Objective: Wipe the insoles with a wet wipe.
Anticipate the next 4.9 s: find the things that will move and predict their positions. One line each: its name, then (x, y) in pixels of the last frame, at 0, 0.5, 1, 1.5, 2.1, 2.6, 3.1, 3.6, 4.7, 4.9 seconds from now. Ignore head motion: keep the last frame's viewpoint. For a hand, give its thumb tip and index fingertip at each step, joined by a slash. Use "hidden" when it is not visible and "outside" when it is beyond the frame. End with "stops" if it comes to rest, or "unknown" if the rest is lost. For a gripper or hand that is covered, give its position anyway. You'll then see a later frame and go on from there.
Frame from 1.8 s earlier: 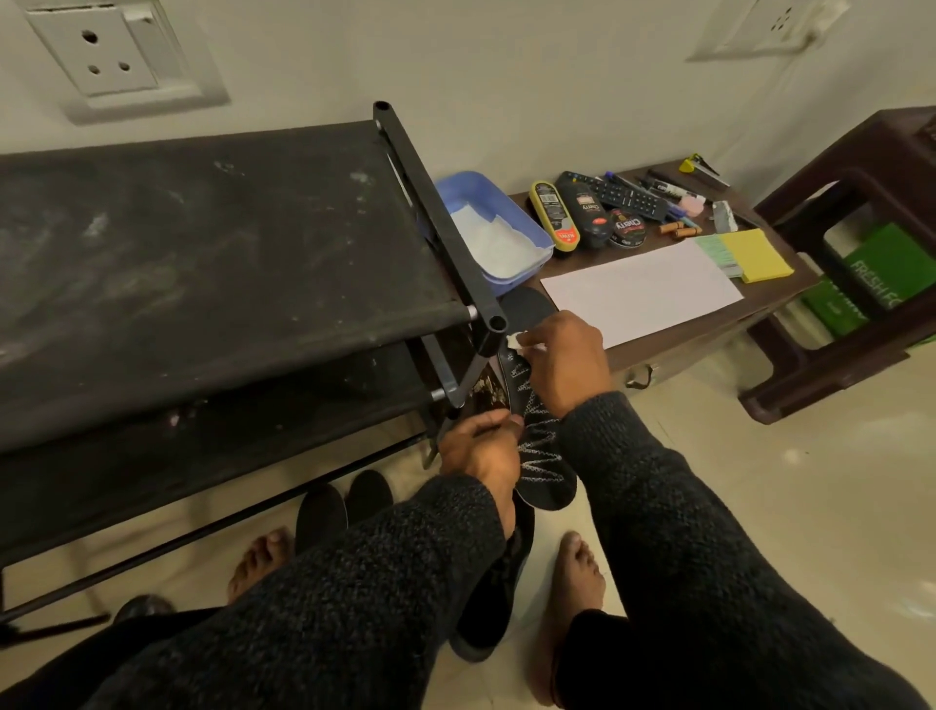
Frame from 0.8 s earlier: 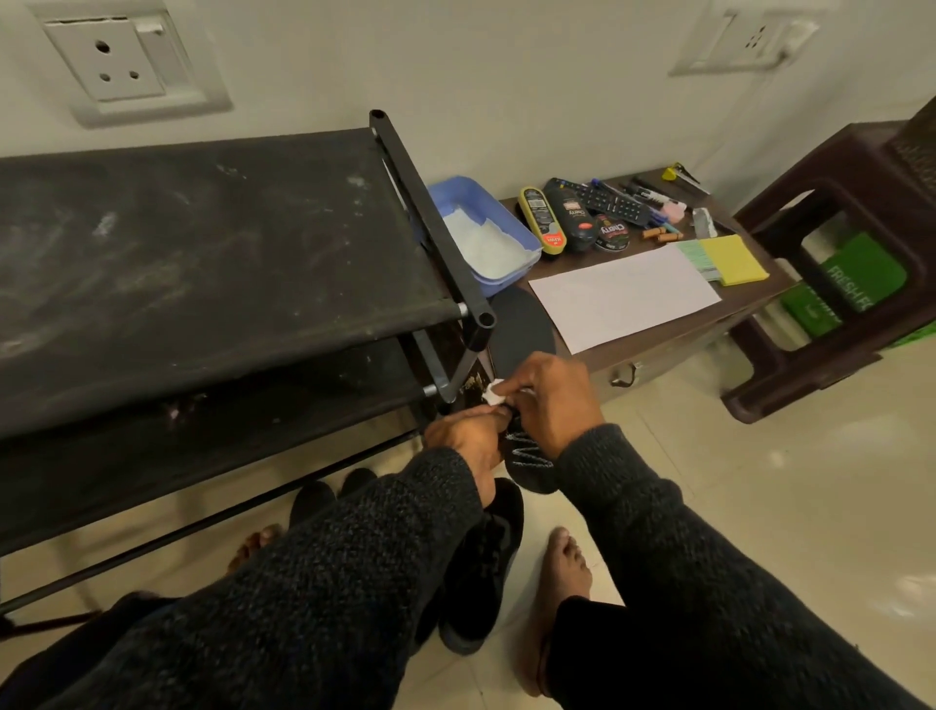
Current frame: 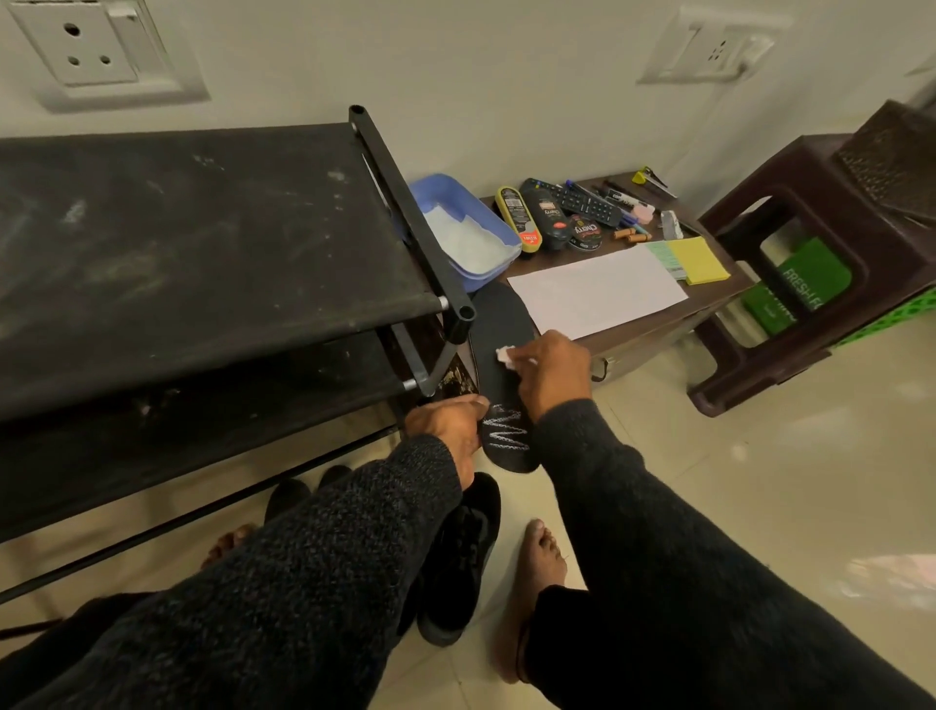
black insole with chalk marks: (503, 381) (506, 374) (505, 373) (558, 396) (579, 429) (524, 366) (483, 393) (482, 367) (487, 361) (490, 361)
crumpled white wet wipe: (506, 356) (503, 394) (507, 379) (566, 372) (606, 408) (583, 353) (490, 383) (491, 378) (501, 335) (503, 301)
left hand: (482, 406)/(485, 400) (481, 404)/(482, 397) (484, 403)/(482, 397) (545, 416)/(536, 408) (501, 393)/(490, 389) (478, 420)/(469, 407) (495, 462)/(481, 468) (522, 446)/(499, 385) (504, 435)/(491, 396) (506, 433)/(492, 395)
right hand: (518, 365)/(515, 352) (522, 404)/(515, 393) (522, 389)/(515, 376) (563, 375)/(564, 357) (611, 412)/(602, 398) (585, 352)/(583, 339) (503, 387)/(489, 375) (499, 387)/(483, 376) (522, 345)/(510, 334) (518, 303)/(509, 295)

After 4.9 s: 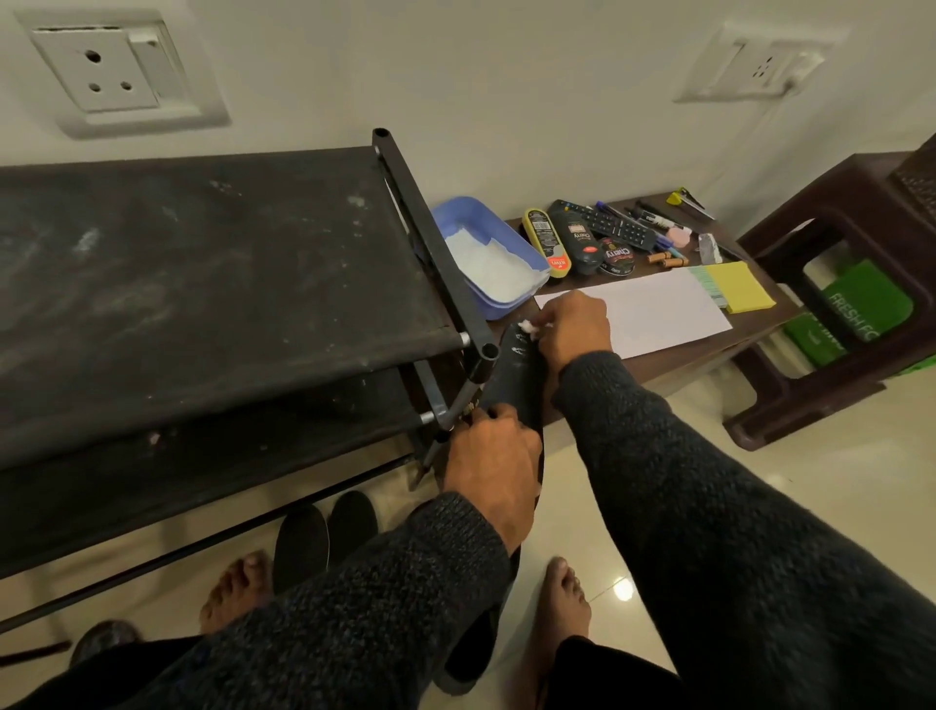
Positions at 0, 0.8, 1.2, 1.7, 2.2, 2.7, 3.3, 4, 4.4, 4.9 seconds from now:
black insole with chalk marks: (513, 395) (515, 399) (509, 413) (508, 404) (515, 397) (519, 394) (513, 405) (516, 401) (517, 399) (520, 418)
crumpled white wet wipe: (528, 328) (512, 332) (516, 330) (521, 327) (526, 324) (518, 407) (534, 380) (537, 388) (536, 305) (530, 405)
left hand: (530, 477)/(515, 432) (533, 487)/(518, 431) (536, 550)/(519, 432) (525, 547)/(514, 423) (511, 521)/(511, 422) (519, 540)/(513, 433) (526, 524)/(513, 407) (516, 518)/(508, 413) (513, 517)/(510, 408) (548, 526)/(509, 402)
right hand: (544, 331)/(535, 322) (531, 332)/(526, 324) (509, 373)/(497, 368) (510, 360)/(503, 353) (541, 337)/(538, 324) (534, 420)/(523, 406) (537, 394)/(532, 373) (549, 395)/(536, 376) (542, 318)/(543, 304) (522, 408)/(513, 407)

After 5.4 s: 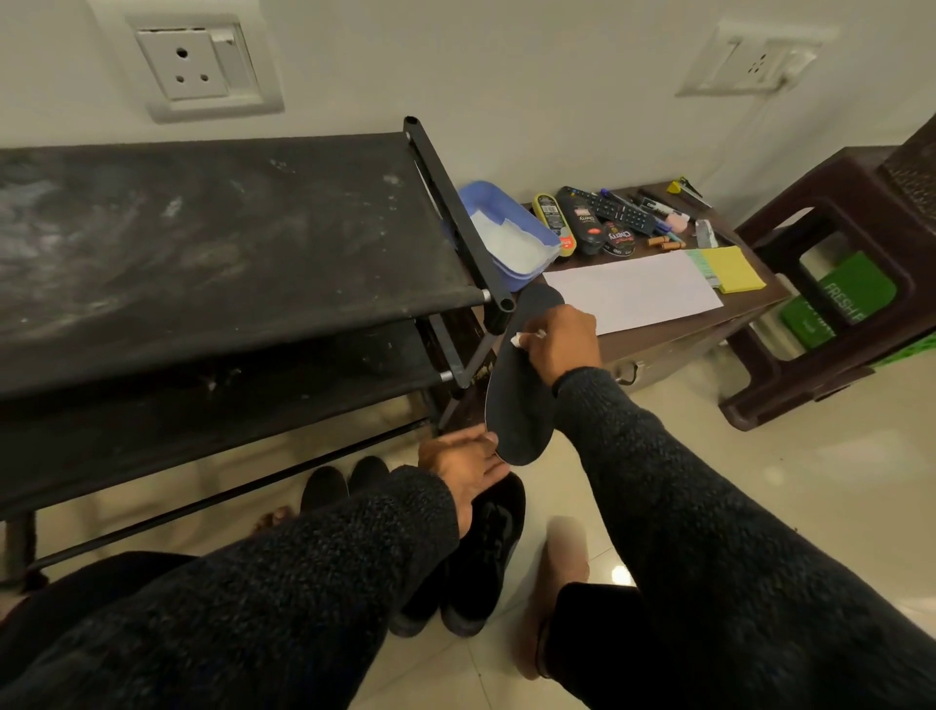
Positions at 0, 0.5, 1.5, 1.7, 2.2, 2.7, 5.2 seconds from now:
black insole with chalk marks: (521, 381) (519, 379) (530, 371) (529, 374) (532, 375) (462, 467) (280, 579)
crumpled white wet wipe: (522, 340) (512, 347) (533, 426) (542, 368) (505, 467) (576, 560) (301, 648)
left hand: (493, 439)/(491, 430) (490, 440)/(492, 429) (503, 433)/(506, 434) (504, 435)/(506, 433) (498, 441)/(502, 437) (416, 529)/(410, 544) (229, 698)/(195, 706)
right hand: (526, 334)/(529, 328) (517, 346)/(514, 340) (543, 423)/(538, 416) (548, 368)/(548, 361) (515, 467)/(508, 462) (587, 578)/(570, 546) (286, 640)/(289, 634)

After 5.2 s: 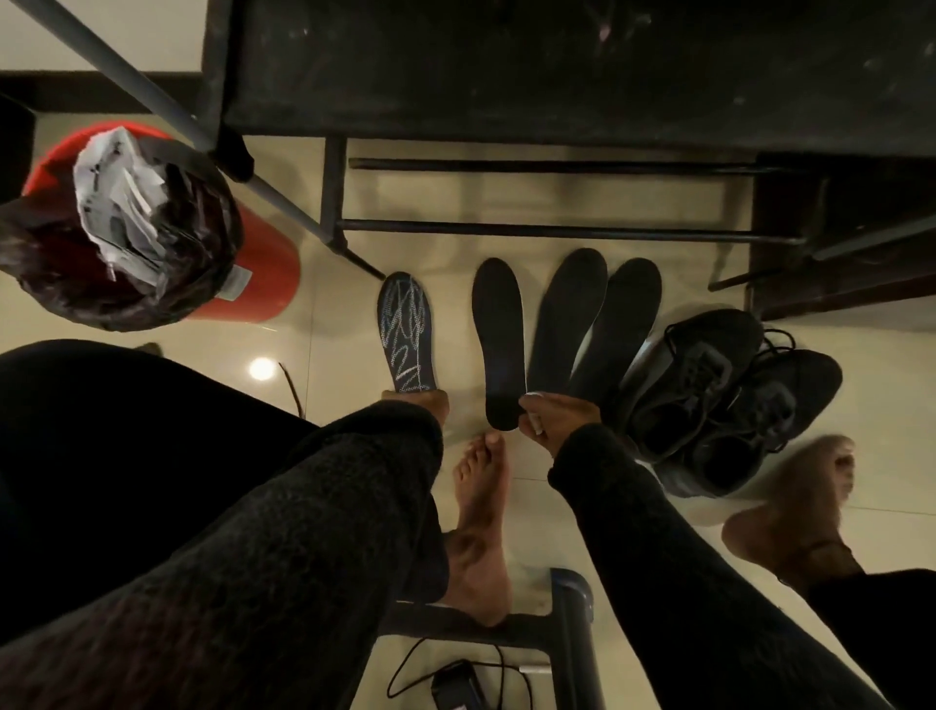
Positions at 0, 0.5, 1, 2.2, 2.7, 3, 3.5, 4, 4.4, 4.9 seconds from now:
black insole with dense chalk scribbles: (408, 340) (427, 340) (475, 341) outside outside outside outside outside outside outside
crumpled white wet wipe: (532, 420) (538, 404) (625, 363) outside outside outside outside outside outside outside
right hand: (520, 405)/(525, 402) (527, 399)/(526, 385) (600, 350)/(606, 336) outside outside outside outside outside outside outside

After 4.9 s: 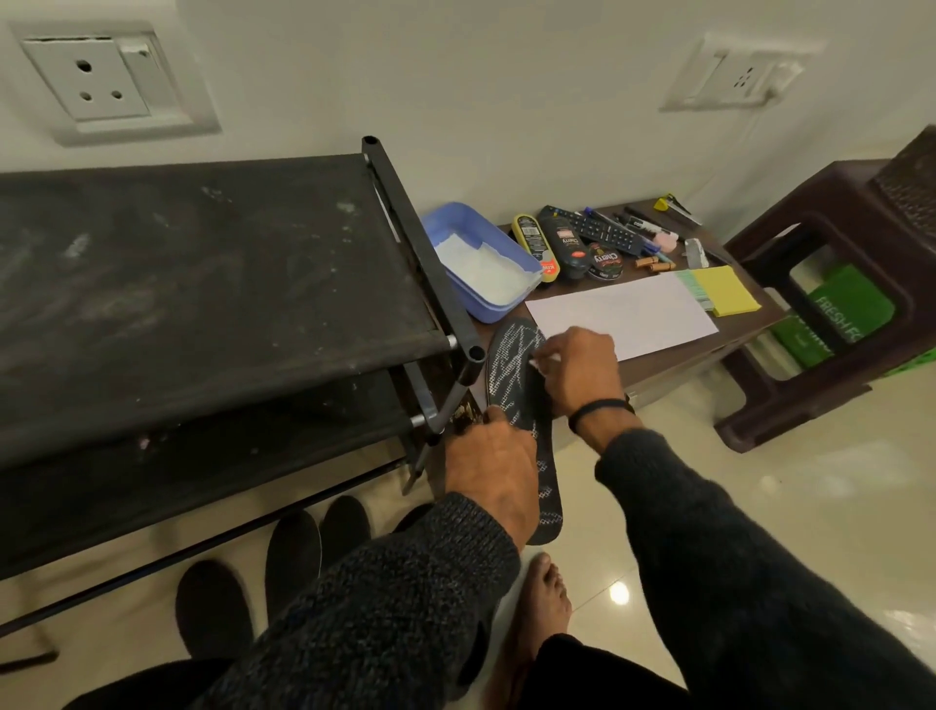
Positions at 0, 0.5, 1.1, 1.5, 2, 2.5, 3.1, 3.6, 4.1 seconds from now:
black insole with dense chalk scribbles: (529, 417) (529, 424) (525, 413) (523, 419) (522, 418) (523, 417) (529, 433) (524, 421) (526, 436)
crumpled white wet wipe: (538, 360) (522, 409) (535, 329) (526, 382) (520, 357) (514, 332) (489, 396) (509, 320) (486, 375)
left hand: (503, 487)/(508, 435) (513, 470)/(515, 429) (511, 479)/(512, 434) (510, 478)/(507, 440) (510, 478)/(509, 439) (507, 481)/(505, 443) (507, 464)/(509, 437) stops
right hand: (546, 362)/(535, 350) (536, 412)/(530, 417) (543, 329)/(534, 325) (536, 383)/(527, 378) (519, 374)/(508, 365) (530, 334)/(514, 324) (501, 395)/(490, 392) (518, 326)/(508, 316) (499, 380)/(488, 373)

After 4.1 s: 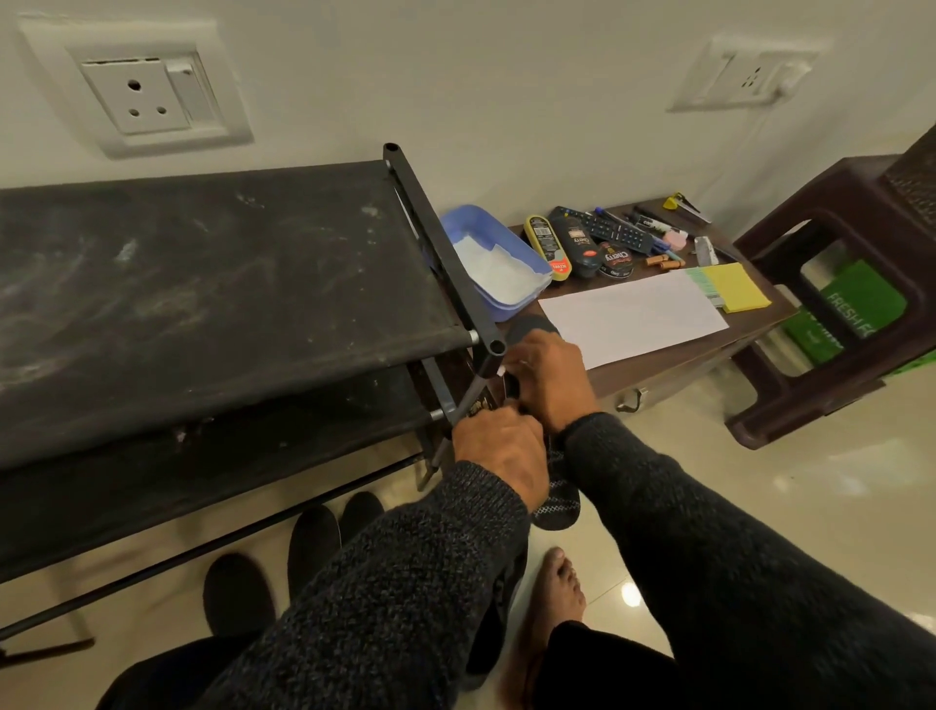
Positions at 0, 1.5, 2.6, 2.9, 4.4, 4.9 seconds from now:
black insole with dense chalk scribbles: (543, 427) (539, 423) (534, 395) (525, 414) (542, 404) (533, 404)
crumpled white wet wipe: (502, 370) (553, 396) (524, 417) (510, 369) (549, 395) (530, 386)
left hand: (523, 452)/(528, 424) (541, 497)/(514, 432) (519, 461)/(513, 408) (519, 457)/(507, 407) (524, 440)/(513, 397) (518, 445)/(508, 401)
right hand: (514, 375)/(503, 369) (556, 395)/(554, 386) (527, 429)/(520, 423) (529, 368)/(522, 361) (561, 395)/(555, 382) (545, 390)/(532, 372)

